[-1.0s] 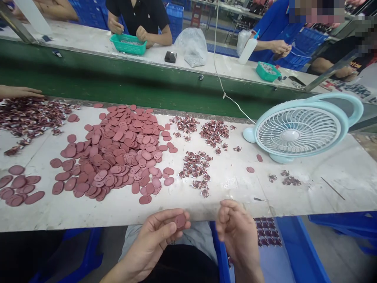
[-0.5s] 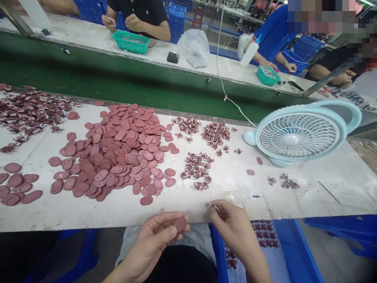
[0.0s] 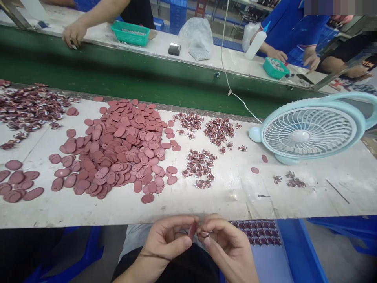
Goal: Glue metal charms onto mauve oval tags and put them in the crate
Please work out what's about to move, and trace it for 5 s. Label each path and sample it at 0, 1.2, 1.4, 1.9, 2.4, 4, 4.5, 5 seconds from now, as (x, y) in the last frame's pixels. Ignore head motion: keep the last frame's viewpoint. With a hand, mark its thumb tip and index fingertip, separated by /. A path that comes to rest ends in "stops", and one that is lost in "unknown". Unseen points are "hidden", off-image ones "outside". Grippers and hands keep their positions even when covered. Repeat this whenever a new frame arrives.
mauve oval tag: (193, 230) (196, 231) (198, 231) (207, 242) (207, 242) hidden (177, 253) (175, 233)
small metal charm: (204, 233) (201, 227) (205, 227) (249, 240) (221, 242) (227, 239) (185, 203) (185, 203)
mauve oval tag: (171, 180) (171, 180) (171, 180) (175, 180) (174, 182) (173, 201) stops
left hand: (192, 238)/(194, 221) (195, 238)/(193, 239) (196, 239)/(195, 238) (174, 187)/(175, 182) (174, 184)/(176, 185) (203, 267)/(217, 263) (171, 254)/(181, 236) (173, 232)/(179, 216)
right hand: (204, 239)/(203, 233) (200, 239)/(198, 231) (202, 237)/(200, 228) (248, 244)/(247, 237) (224, 245)/(221, 237) (229, 240)/(225, 232) (200, 191)/(195, 186) (203, 200)/(201, 201)

